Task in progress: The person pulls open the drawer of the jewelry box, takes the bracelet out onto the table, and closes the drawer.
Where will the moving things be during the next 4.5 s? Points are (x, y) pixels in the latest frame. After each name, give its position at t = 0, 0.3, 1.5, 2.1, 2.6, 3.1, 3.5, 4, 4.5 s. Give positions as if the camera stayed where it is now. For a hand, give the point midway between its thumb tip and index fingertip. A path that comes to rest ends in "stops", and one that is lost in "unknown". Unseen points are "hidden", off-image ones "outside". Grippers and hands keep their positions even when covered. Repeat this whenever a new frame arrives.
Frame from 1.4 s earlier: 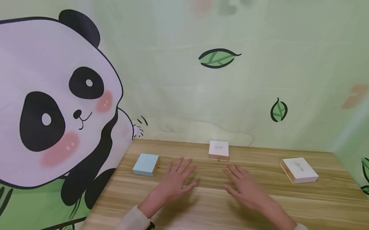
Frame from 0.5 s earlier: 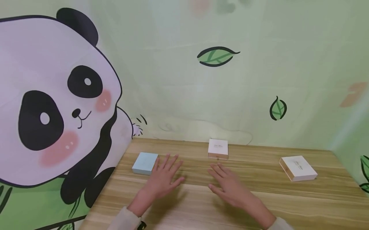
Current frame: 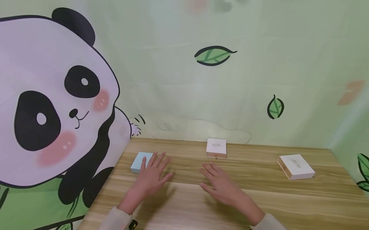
light blue jewelry box: (144, 163) (144, 163) (144, 163) (145, 162) (149, 163) (159, 165) (166, 166) stops
left hand: (171, 161) (165, 159) (149, 159) (150, 160) (154, 161) (162, 163) (168, 165) stops
right hand: (197, 171) (194, 170) (176, 172) (172, 173) (174, 172) (177, 170) (180, 168) (181, 164) (178, 161)

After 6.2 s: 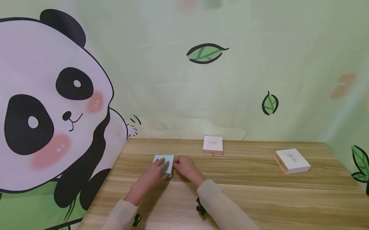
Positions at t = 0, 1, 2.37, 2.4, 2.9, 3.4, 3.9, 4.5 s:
right hand: (173, 160) (174, 163) (185, 164) (186, 164) (188, 163) (190, 163) (183, 158) (175, 160)

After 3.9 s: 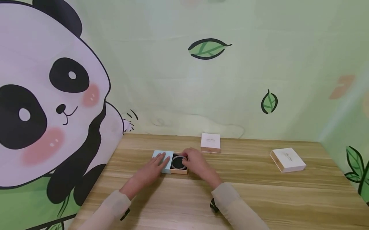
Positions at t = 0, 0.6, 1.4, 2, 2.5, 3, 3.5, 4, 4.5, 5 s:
silver bangle bracelet: (179, 162) (178, 162) hidden hidden (177, 163) (172, 167) (173, 177) (176, 181) (178, 182) (179, 181)
right hand: (181, 155) (172, 157) (173, 161) (173, 162) (173, 163) (169, 165) (169, 172) (172, 177) (171, 175) (184, 155)

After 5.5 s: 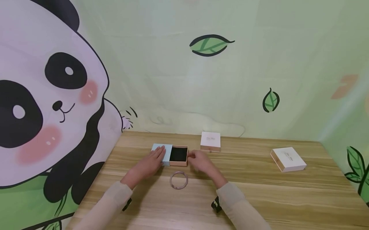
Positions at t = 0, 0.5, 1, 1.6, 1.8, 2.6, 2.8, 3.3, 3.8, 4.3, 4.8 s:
light blue jewelry box: (161, 155) (162, 154) (161, 155) (161, 155) (162, 155) (162, 154) (163, 154) (170, 155) (173, 155) (172, 155) (163, 149)
silver bangle bracelet: (179, 180) (179, 180) (179, 180) (179, 180) (179, 180) (179, 180) (179, 180) (179, 180) (179, 180) (173, 175) (161, 166)
left hand: (164, 153) (164, 153) (164, 153) (165, 154) (165, 154) (167, 152) (168, 153) (167, 156) (174, 161) (172, 158) (163, 152)
right hand: (185, 154) (173, 155) (170, 156) (176, 158) (182, 157) (200, 158) (201, 160) (202, 161) (201, 162) (200, 164) (203, 165)

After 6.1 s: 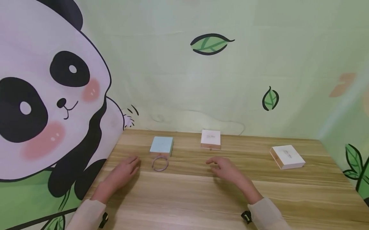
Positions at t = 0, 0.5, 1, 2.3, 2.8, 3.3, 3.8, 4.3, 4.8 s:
small pinkish-white jewelry box: (211, 139) (211, 139) (211, 139) (211, 139) (209, 143) (209, 143) (209, 149) (208, 149) (213, 150)
left hand: (141, 159) (162, 172) (192, 172) (207, 146) (202, 148) (202, 144) (201, 150) (201, 150) (209, 149)
right hand: (205, 162) (209, 164) (217, 165) (224, 167) (224, 167) (223, 166) stops

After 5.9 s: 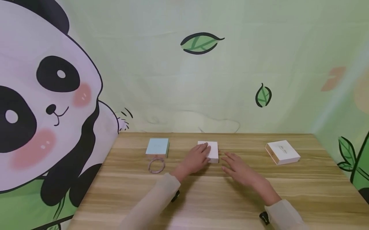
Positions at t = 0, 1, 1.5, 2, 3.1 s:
right hand: (217, 158) (214, 147) (214, 149) (214, 149) (218, 149)

